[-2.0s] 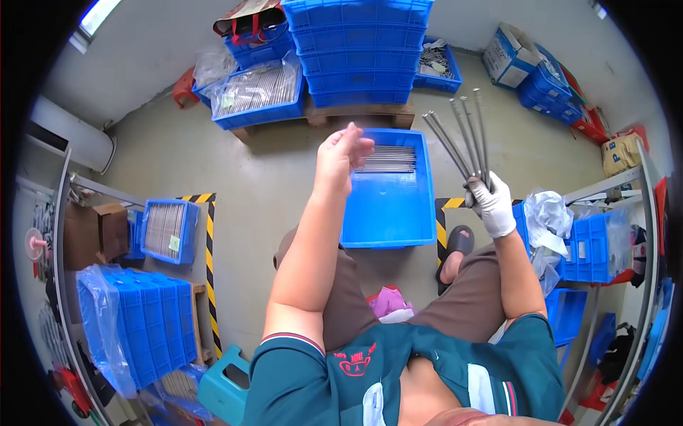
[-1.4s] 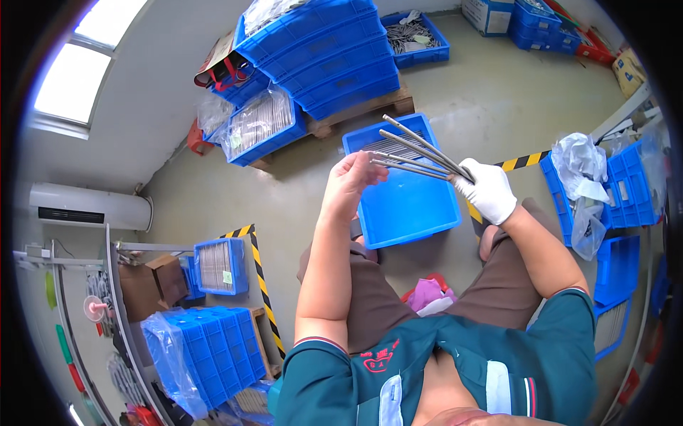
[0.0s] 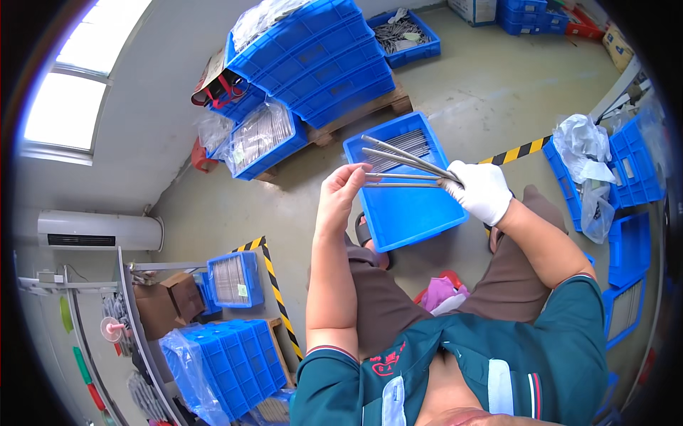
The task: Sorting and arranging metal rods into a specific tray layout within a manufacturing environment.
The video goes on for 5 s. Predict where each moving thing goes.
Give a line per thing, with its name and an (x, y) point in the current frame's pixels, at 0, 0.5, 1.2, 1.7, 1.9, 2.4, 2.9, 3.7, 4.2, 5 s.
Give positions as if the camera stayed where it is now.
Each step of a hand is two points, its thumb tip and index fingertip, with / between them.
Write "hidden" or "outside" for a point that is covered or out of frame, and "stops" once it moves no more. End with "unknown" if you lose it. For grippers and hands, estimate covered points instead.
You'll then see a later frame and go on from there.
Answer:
bundle of steel rods: (416, 170) (415, 170) (412, 193) (411, 198) (410, 199) (409, 203) (406, 205) (405, 217) (406, 220) (365, 176)
small metal gauge: (364, 171) (370, 173) (361, 176) (358, 184) (357, 186) (354, 183) (357, 186) (352, 180) (359, 184) hidden
left hand: (364, 170)/(369, 165) (370, 172)/(373, 167) (359, 180)/(367, 172) (367, 193)/(369, 177) (360, 193)/(362, 178) (359, 188)/(364, 174) (364, 197)/(367, 178) (353, 183)/(361, 178) (361, 190)/(366, 180) (399, 165)/(410, 178)
right hand: (443, 181)/(453, 179) (440, 182)/(451, 180) (434, 204)/(447, 214) (433, 208)/(446, 211) (434, 211)/(447, 219) (431, 206)/(448, 221) (428, 211)/(444, 225) (428, 222)/(446, 226) (430, 226)/(444, 228) (422, 221)/(424, 201)

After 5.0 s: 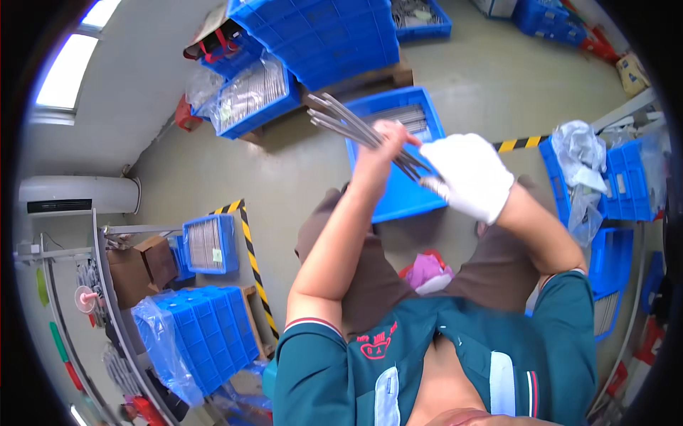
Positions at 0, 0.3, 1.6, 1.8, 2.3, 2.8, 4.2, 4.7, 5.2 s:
bundle of steel rods: (370, 138) (334, 136) (403, 164) (438, 187) (450, 174) (453, 113) (427, 134) stops
small metal gauge: hidden hidden hidden hidden hidden hidden (381, 134) (369, 124) (369, 132)
left hand: (407, 131)/(416, 147) (354, 114)/(380, 131) (418, 151)/(408, 148) (448, 177)/(436, 168) (416, 158)/(429, 138) (379, 120)/(381, 114) (378, 134)/(385, 131) (362, 127)/(369, 121) (372, 135)/(375, 126)
right hand: (426, 192)/(428, 173) (399, 238)/(373, 213) (450, 149)/(426, 200) (451, 192)/(435, 217) (445, 178)/(441, 201) (467, 136)/(469, 144) (451, 158)/(455, 157) (451, 153)/(462, 158) (449, 151)/(460, 152)

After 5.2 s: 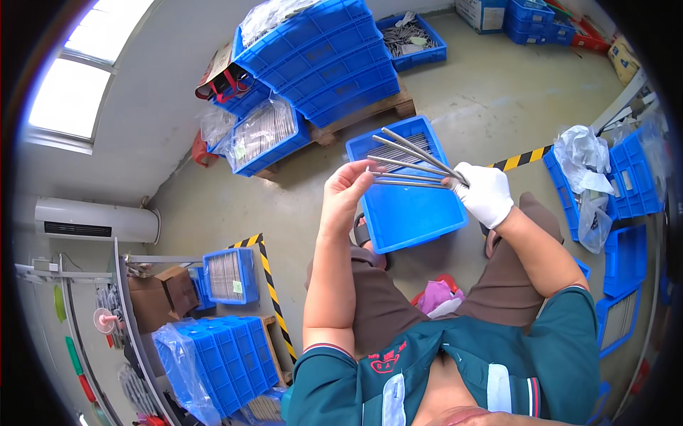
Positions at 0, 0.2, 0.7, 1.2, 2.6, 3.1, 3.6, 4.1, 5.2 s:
bundle of steel rods: (419, 167) (421, 170) (419, 179) (418, 183) (413, 204) (412, 213) (415, 213) (407, 218) (540, 294)
small metal gauge: (369, 169) (370, 174) (366, 172) (369, 176) (369, 179) (358, 173) (373, 181) (366, 174) (355, 168)
left hand: (372, 173)/(375, 163) (375, 178)/(377, 165) (363, 170)/(370, 166) (373, 179)/(376, 169) (369, 182)/(374, 173) (353, 173)/(358, 168) (374, 185)/(378, 176) (364, 178)/(370, 166) (356, 164)/(364, 167)
right hand: (446, 180)/(458, 180) (445, 184)/(456, 185) (444, 189)/(457, 192) (444, 192)/(455, 195) (434, 209)/(449, 214) (433, 218)/(448, 225) (436, 219)/(452, 220) (431, 222)/(450, 238) (532, 303)/(534, 311)

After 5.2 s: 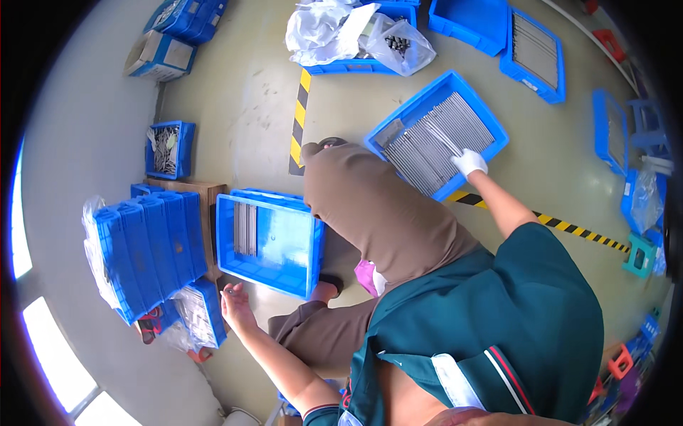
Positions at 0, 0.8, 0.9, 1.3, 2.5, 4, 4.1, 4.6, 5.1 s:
bundle of steel rods: (447, 143) (404, 168) (404, 169) hidden hidden hidden hidden hidden hidden
bundle of steel rods: hidden hidden hidden hidden hidden (280, 226) (280, 228) (276, 210) (282, 211)
small metal gauge: (225, 294) (239, 291) (239, 291) (245, 291) (213, 321) hidden hidden hidden hidden
left hand: (222, 293)/(229, 284) (231, 293)/(238, 285) (232, 293)/(239, 284) (236, 293)/(243, 287) (206, 324)/(210, 314) (205, 336)/(208, 324) (204, 336)/(207, 324) (197, 339)/(201, 327) (193, 334)/(198, 322)
right hand: (450, 158)/(463, 155) (409, 179)/(418, 184) (411, 182)/(418, 184) (423, 185)/(423, 185) (239, 195)/(240, 191) (279, 216)/(283, 213) (279, 218)/(282, 215) (273, 208)/(277, 203) (282, 208)/(283, 199)

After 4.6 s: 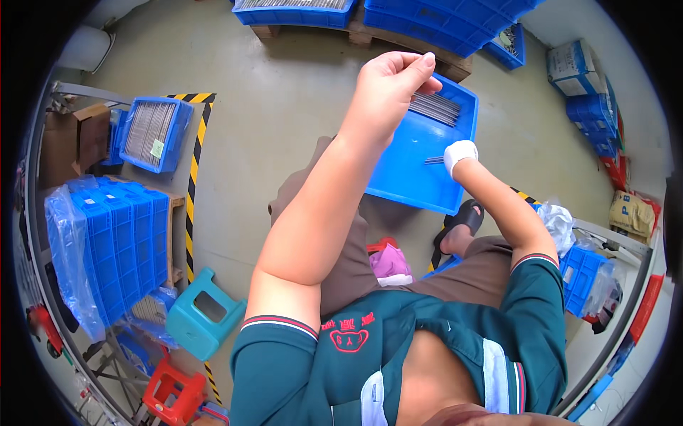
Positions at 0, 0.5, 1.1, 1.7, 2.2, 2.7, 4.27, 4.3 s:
bundle of steel rods: (450, 159) (448, 166) (525, 146) (508, 151) (506, 158) (497, 156) (479, 167) (479, 167)
left hand: (435, 57)/(434, 65) (433, 46)/(434, 59) (437, 55)/(438, 65) (467, 91)/(468, 103) (460, 112)/(452, 120) (463, 128)/(462, 119) (448, 133)/(452, 125) (445, 127)/(450, 119)
right hand: (455, 160)/(456, 162) (455, 170)/(460, 171) (526, 173)/(512, 178) (516, 185)/(519, 183) (517, 192)/(522, 194) (505, 188)/(509, 189) (491, 197)/(492, 206) (492, 197)/(491, 207)

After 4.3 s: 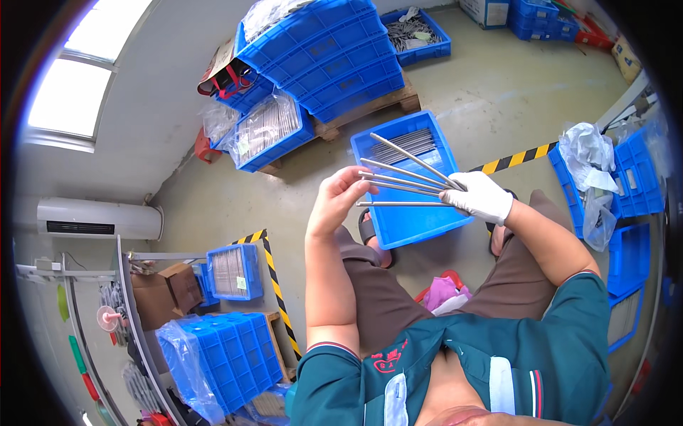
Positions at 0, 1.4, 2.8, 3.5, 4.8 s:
bundle of steel rods: (415, 182) (412, 181) (413, 193) (410, 212) (402, 176)
left hand: (363, 181)/(368, 171) (365, 180)/(369, 169) (364, 179)/(369, 172) (359, 175)/(367, 171) (433, 177)/(448, 176)
right hand: (441, 195)/(455, 200) (441, 189)/(451, 189) (436, 201)/(449, 198) (434, 217)/(447, 218) (421, 214)/(430, 217)

